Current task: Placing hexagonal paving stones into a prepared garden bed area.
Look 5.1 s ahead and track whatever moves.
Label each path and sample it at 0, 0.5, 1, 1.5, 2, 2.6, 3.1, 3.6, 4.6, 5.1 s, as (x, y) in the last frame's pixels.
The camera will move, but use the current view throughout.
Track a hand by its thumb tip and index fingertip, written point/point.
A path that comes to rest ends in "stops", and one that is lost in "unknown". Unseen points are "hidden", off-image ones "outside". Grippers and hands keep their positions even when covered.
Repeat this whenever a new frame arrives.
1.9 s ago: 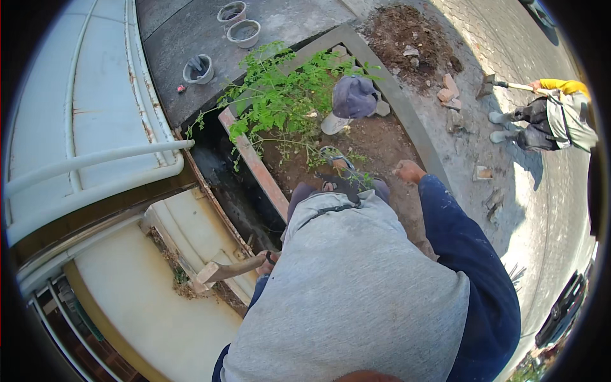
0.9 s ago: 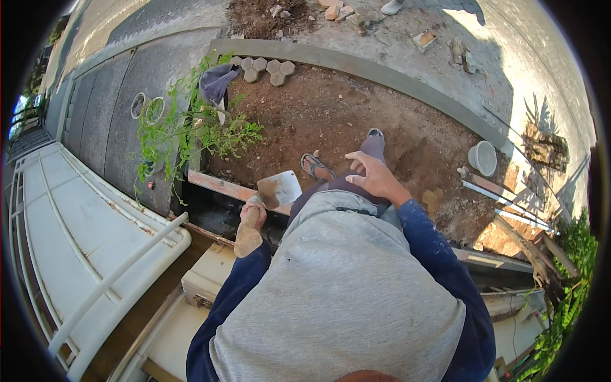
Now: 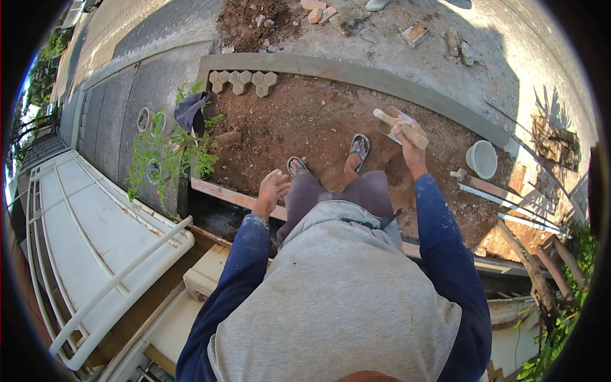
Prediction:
hoe with wooden handle: (395, 125) (409, 115) (409, 115) (413, 76) (435, 109) (414, 178) (407, 186) (402, 184) (377, 128) hidden
left hand: (279, 173)/(280, 172) (252, 212)/(252, 210) (237, 205)/(237, 202) (237, 200)/(235, 197) (275, 172)/(271, 169) (251, 141)/(248, 138) (234, 157)/(232, 153) (244, 188)/(243, 185) (254, 169)/(252, 170) (239, 139)/(238, 135)
right hand: (394, 129)/(398, 123) (462, 142)/(463, 141) (474, 118)/(495, 125) (454, 72)/(468, 55) (461, 147)/(465, 143) (415, 240)/(421, 236) (398, 235)/(397, 239) (407, 229)/(414, 230) (371, 114)/(377, 117) (301, 74)/(309, 77)

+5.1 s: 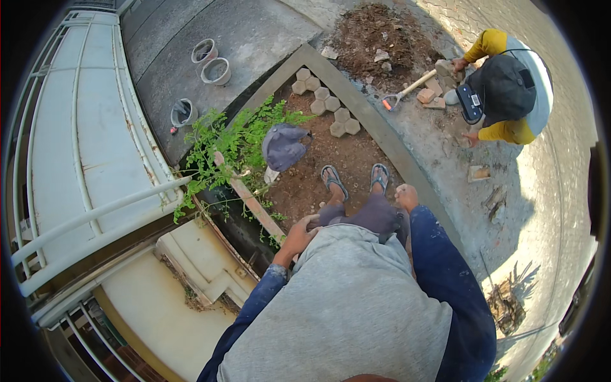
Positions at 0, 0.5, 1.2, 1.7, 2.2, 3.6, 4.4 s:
purple-grey baseball cap: (284, 147) (289, 147) hidden hidden hidden (332, 131) (332, 131)
left hand: (321, 229)/(317, 216) (295, 150)/(294, 138) (269, 171)/(267, 166) (225, 134)/(226, 133) (198, 75)/(200, 75) (252, 12)/(262, 14) (254, 9)/(262, 12)
right hand: (394, 189)/(397, 195) (403, 176)/(406, 177) (383, 128)/(386, 129) (344, 91)/(347, 92) (301, 41)/(304, 44) (238, 72)/(238, 75) (243, 57)/(243, 60)

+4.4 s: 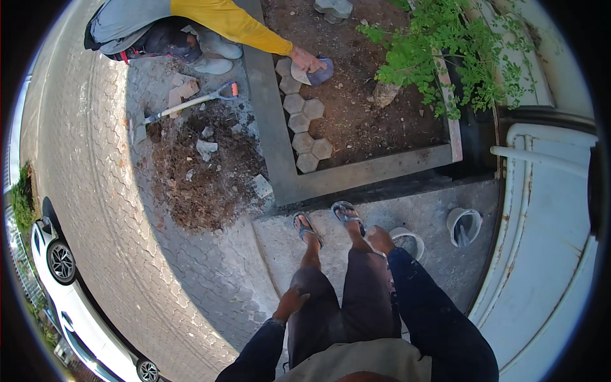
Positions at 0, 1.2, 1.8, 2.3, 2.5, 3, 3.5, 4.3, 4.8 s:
light grey tri-hexagon paving stone: (333, 6) (333, 6) outside (349, 69) (350, 101) (349, 128) (341, 120) stops
left hand: (309, 295)/(302, 285) (384, 231)/(352, 247) (391, 221)/(359, 236) (390, 232)/(362, 250) (380, 248)/(355, 261) (357, 220)/(337, 221) (373, 141)/(354, 147) (365, 123)/(345, 132) (387, 148)/(370, 150)
right hand: (369, 234)/(371, 230) (340, 25)/(351, 8) (336, 8)/outside (352, 68)/(358, 63) (360, 110)/(360, 92) (372, 117)/(351, 117) (359, 107)/(347, 113) (345, 125)/(337, 95) (349, 132)/(332, 107)

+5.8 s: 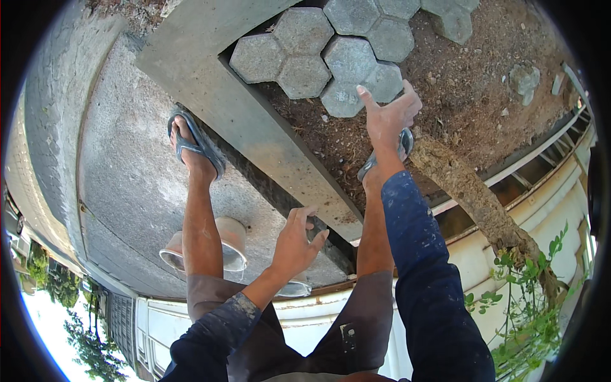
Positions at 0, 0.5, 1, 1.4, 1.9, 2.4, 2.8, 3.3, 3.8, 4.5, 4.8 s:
left hand: (326, 234)/(313, 206) (330, 231)/(321, 204) (328, 229)/(320, 205) (326, 222)/(317, 197) (320, 122)/(318, 77) (312, 102)/(309, 46) (282, 79)/(304, 44) (306, 108)/(297, 59) (184, 296)/(185, 291) (92, 293)/(80, 270) (84, 304)/(76, 277)
right hand: (358, 89)/(410, 82) (367, 81)/(394, 89) (361, 80)/(401, 86) (371, 77)/(406, 83) (363, 68)/(409, 65) (370, 71)/(404, 65) (368, 70)/(402, 65) (339, 82)/(384, 74) (317, 268)/(331, 252) (339, 363)/(358, 346) (323, 344)/(326, 332)

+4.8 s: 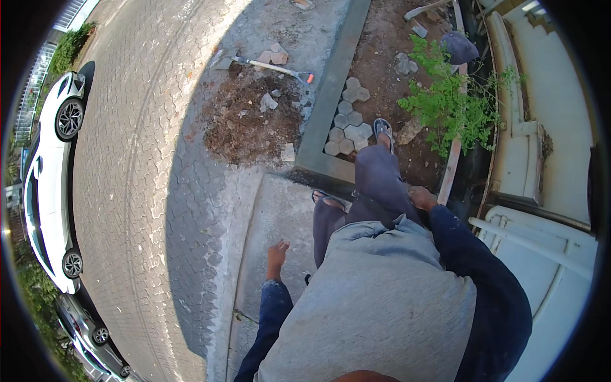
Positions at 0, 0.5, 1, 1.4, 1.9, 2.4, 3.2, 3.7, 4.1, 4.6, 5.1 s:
grey tri-hexagon paving stone: (405, 64) (405, 64) (405, 64) (405, 64) (405, 64) (405, 64) (405, 64) (405, 64) (405, 64) (393, 78) (420, 64)
left hand: (289, 243)/(282, 241) (288, 261)/(282, 255) (280, 209)/(275, 206) (408, 295)/(420, 247) (503, 327)/(510, 314) (455, 237)/(454, 231) (319, 223)/(311, 232) (416, 200)/(392, 221) (426, 187)/(405, 210) (389, 186)/(369, 201) (343, 172)/(312, 166)
right hand: (409, 196)/(410, 197) (400, 179)/(404, 174) (409, 179)/(413, 176) (412, 216)/(415, 212) (407, 212)/(409, 209) (415, 228)/(414, 226) (385, 134)/(392, 131) (395, 81)/(407, 87) (397, 127)/(403, 128) (376, 129)/(381, 131) (402, 81)/(403, 83)

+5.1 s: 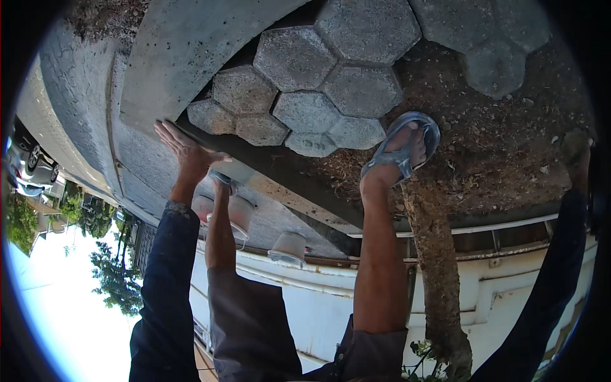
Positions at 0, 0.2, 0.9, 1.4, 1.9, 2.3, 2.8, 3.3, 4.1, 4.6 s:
grey tri-hexagon paving stone: (575, 148) (574, 149) (516, 139) (506, 111) (473, 103) (386, 131) (380, 125) (370, 113) (361, 107) (360, 106)
left hand: (231, 156)/(163, 121) (229, 158)/(161, 122) (243, 147)/(180, 103) (240, 143)/(176, 100) (239, 128)/(169, 91) (239, 122)/(168, 87) (236, 123)/(164, 90) unknown
right hand: (548, 127)/(542, 123) (580, 138)/(577, 134) (519, 154)/(506, 148) (479, 144)/(484, 134) (409, 194)/(464, 180) (350, 202)/(376, 189) (358, 179)/(371, 163) (349, 174)/(359, 166) (339, 160)/(362, 149) (336, 159)/(359, 151)

